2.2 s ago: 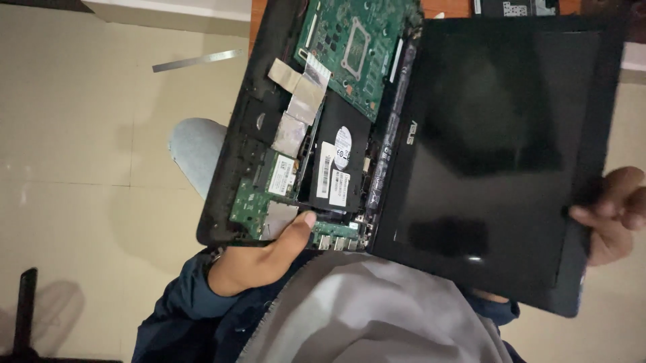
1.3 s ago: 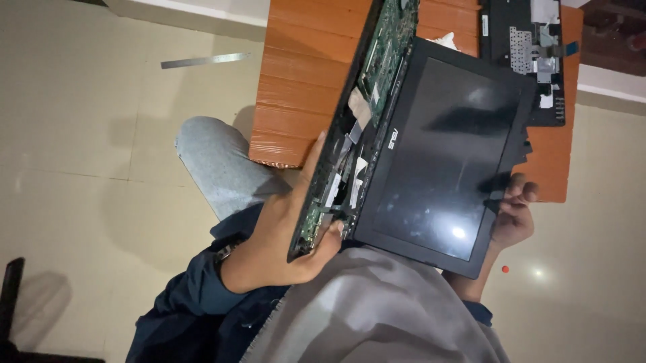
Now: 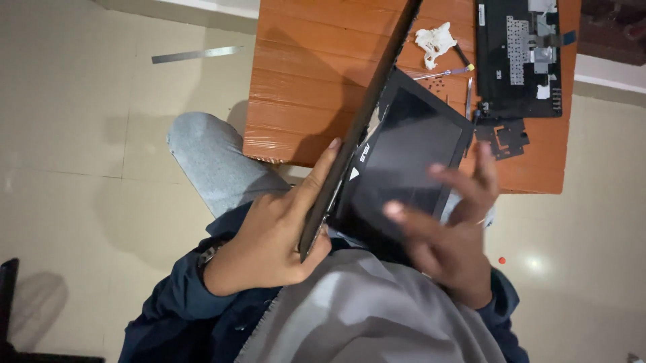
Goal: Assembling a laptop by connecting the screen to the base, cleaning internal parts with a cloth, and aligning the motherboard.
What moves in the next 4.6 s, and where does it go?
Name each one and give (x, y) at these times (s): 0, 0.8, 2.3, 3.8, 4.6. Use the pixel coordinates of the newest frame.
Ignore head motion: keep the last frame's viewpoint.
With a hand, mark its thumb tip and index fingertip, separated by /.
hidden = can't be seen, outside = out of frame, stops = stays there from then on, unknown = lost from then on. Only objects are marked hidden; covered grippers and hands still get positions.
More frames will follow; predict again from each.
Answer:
open black ASUS laptop with exposed motherboard: (368, 146) (386, 142) (352, 153) (362, 158) (360, 149)
crumpled white cleaning cloth: (435, 43) (435, 43) (429, 48) (449, 173) (368, 230)
left hand: (319, 233)/(329, 147) (323, 238)/(346, 155) (301, 229)/(295, 154) (317, 228)/(313, 141) (317, 243)/(316, 157)
right hand: (406, 220)/(390, 211) (370, 211)/(351, 201) (439, 61)/(436, 44) (428, 182)/(432, 170) (331, 209)/(338, 210)

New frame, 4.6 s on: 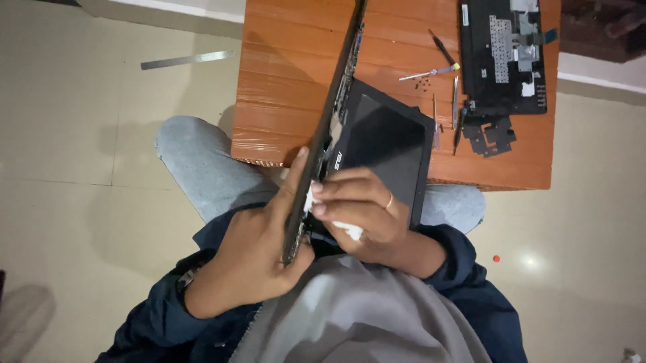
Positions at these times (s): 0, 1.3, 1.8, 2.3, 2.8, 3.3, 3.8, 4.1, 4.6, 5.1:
open black ASUS laptop with exposed motherboard: (341, 146) (355, 137) (360, 139) (366, 129) (355, 161) (349, 165) (362, 140) (346, 163) (340, 148) (389, 109)
crumpled white cleaning cloth: (343, 227) (353, 199) (353, 206) (363, 197) (387, 161) (364, 167) (321, 168) (470, 153) hidden hidden
left hand: (301, 242)/(297, 156) (303, 244)/(300, 159) (305, 242)/(302, 158) (308, 242)/(305, 156) (304, 241)/(302, 152) (305, 239)/(305, 150) (304, 236)/(302, 150) (286, 240)/(281, 219) (278, 212)/(271, 189) (313, 179)/(323, 185)
right hand: (315, 208)/(320, 208) (333, 178)/(336, 167) (332, 187)/(334, 177) (334, 172)/(331, 169) (357, 147)/(366, 136) (330, 149)/(337, 142) (327, 171)/(324, 166) (453, 145)/(458, 135) (431, 180)/(427, 173) (476, 114)/(477, 118)

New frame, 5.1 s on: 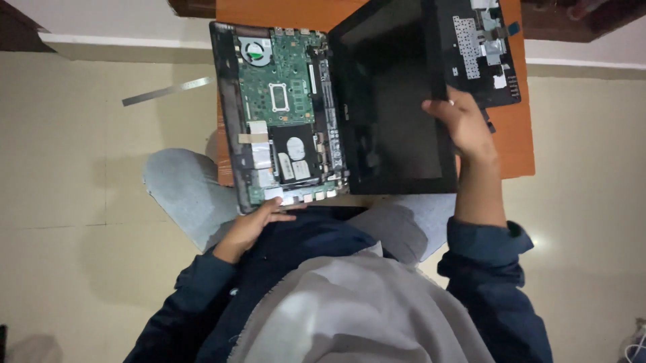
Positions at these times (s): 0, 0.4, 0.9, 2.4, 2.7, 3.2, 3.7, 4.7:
open black ASUS laptop with exposed motherboard: (338, 111) (329, 105) (316, 100) (291, 100) (285, 106) stops
left hand: (280, 189)/(294, 194) (303, 199)/(314, 199) (319, 226)/(323, 219) (297, 198)/(308, 204) (303, 195)/(300, 204) (199, 163)/(202, 150) (184, 161)/(198, 143) (210, 132)/(204, 133)
right hand: (428, 106)/(430, 110) (404, 89)/(394, 69) (378, 70)/(371, 61) (436, 60)/(433, 50) (370, 147)/(369, 142) (369, 148)/(364, 136) stops

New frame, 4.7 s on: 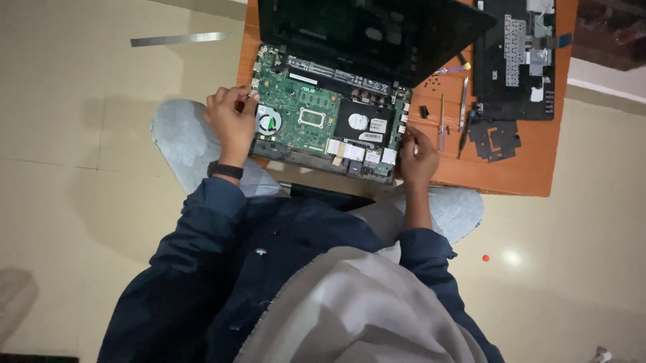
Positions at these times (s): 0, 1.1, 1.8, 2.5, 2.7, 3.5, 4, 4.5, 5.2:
left hand: (258, 96)/(252, 95) (267, 84)/(259, 60) (272, 90)/(274, 65) (271, 91)/(277, 66) (272, 93)/(282, 72) (268, 94)/(277, 60) (265, 91)/(271, 59) (271, 96)/(283, 74) (276, 96)/(287, 71)

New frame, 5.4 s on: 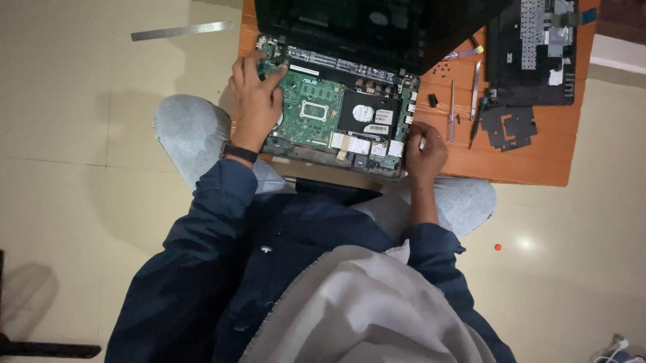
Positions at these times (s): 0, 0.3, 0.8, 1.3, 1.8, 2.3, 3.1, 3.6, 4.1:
left hand: (275, 92)/(286, 69) (271, 92)/(273, 56) (272, 91)/(280, 64) (271, 91)/(274, 58) (271, 89)/(275, 62) (272, 90)/(276, 61) (274, 90)/(273, 59) (272, 88)/(273, 66) (272, 88)/(275, 68)

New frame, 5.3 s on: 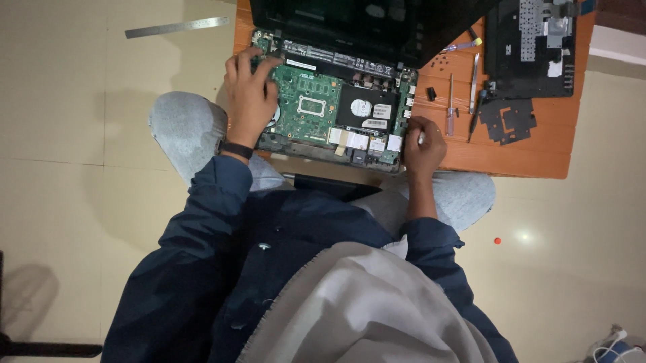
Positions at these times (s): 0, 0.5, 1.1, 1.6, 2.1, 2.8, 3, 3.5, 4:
left hand: (268, 85)/(278, 60) (267, 83)/(271, 56) (268, 85)/(273, 55) (267, 84)/(269, 57) (268, 84)/(270, 55) (269, 78)/(270, 58) (270, 72)/(271, 58) stops

